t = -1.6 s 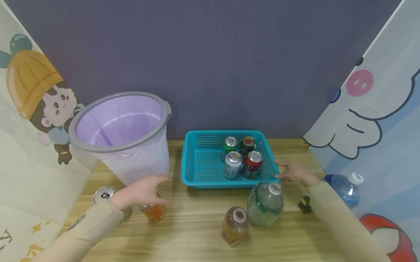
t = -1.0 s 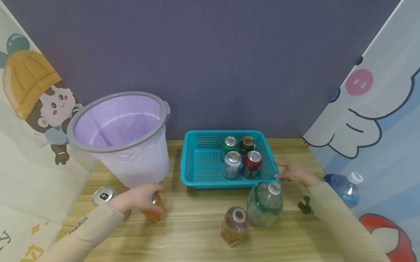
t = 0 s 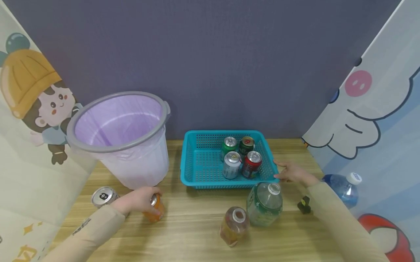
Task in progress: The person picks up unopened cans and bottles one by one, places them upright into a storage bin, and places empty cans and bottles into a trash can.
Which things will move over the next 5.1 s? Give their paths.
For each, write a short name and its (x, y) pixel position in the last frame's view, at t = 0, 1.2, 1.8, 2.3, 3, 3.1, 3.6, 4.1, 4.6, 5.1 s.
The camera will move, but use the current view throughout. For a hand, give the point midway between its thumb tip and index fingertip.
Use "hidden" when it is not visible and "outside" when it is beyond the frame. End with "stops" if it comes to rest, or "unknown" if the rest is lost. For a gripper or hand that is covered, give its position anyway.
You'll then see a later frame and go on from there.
orange soda can: (154, 208) (155, 207) (155, 207) (155, 206) (158, 201) (160, 200) (174, 194) (189, 192) (194, 184) (198, 174)
left hand: (161, 207) (157, 210) (157, 209) (157, 208) (159, 205) (160, 203) (174, 197) (190, 195) (194, 186) (199, 174)

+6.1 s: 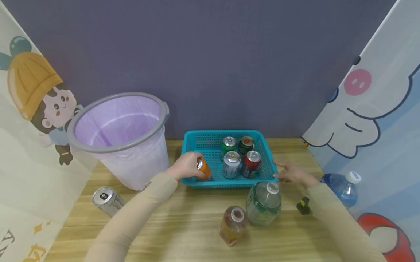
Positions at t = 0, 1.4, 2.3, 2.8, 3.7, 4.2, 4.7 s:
orange soda can: (203, 169) (203, 156) (206, 156) stops
left hand: (205, 169) (206, 155) (209, 155) (209, 154) (210, 147) (209, 145) (209, 142)

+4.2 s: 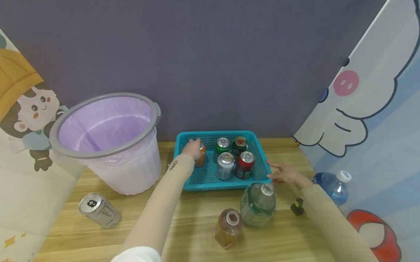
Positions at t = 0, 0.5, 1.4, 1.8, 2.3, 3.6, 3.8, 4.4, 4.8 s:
left hand: (203, 146) (202, 143) (201, 143) (203, 150) (205, 160) (187, 184) (180, 185) (152, 189) (128, 189)

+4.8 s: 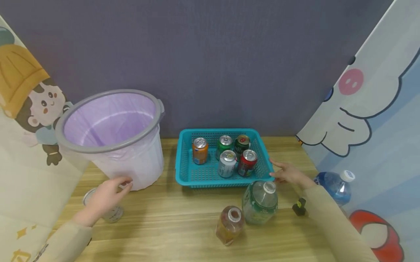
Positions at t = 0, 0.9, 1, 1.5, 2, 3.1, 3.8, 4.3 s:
tall white Monster can: (107, 208) (107, 208) (109, 207) (110, 206) (111, 206) (125, 205) (142, 203) (157, 200)
left hand: (132, 185) (110, 189) (109, 191) (106, 201) (105, 202) (118, 202) (137, 200) (151, 195)

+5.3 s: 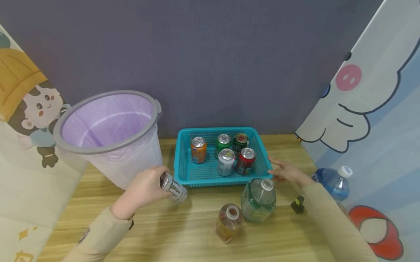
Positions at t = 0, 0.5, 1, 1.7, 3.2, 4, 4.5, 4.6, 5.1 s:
tall white Monster can: (173, 188) (178, 186) (182, 177) (188, 168) (199, 167) (202, 166) stops
left hand: (169, 187) (175, 185) (179, 175) (185, 165) (198, 165) (207, 159) (208, 156) stops

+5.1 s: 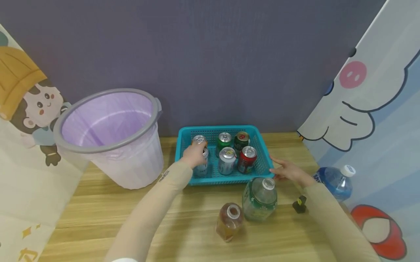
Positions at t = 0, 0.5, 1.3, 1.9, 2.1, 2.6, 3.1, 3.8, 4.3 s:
left hand: (208, 154) (205, 151) (180, 150) (123, 135) (113, 136) (115, 147) stops
right hand: (273, 163) (273, 164) (272, 170) (271, 170) (271, 170) (271, 170) (277, 171) (316, 156) (324, 164)

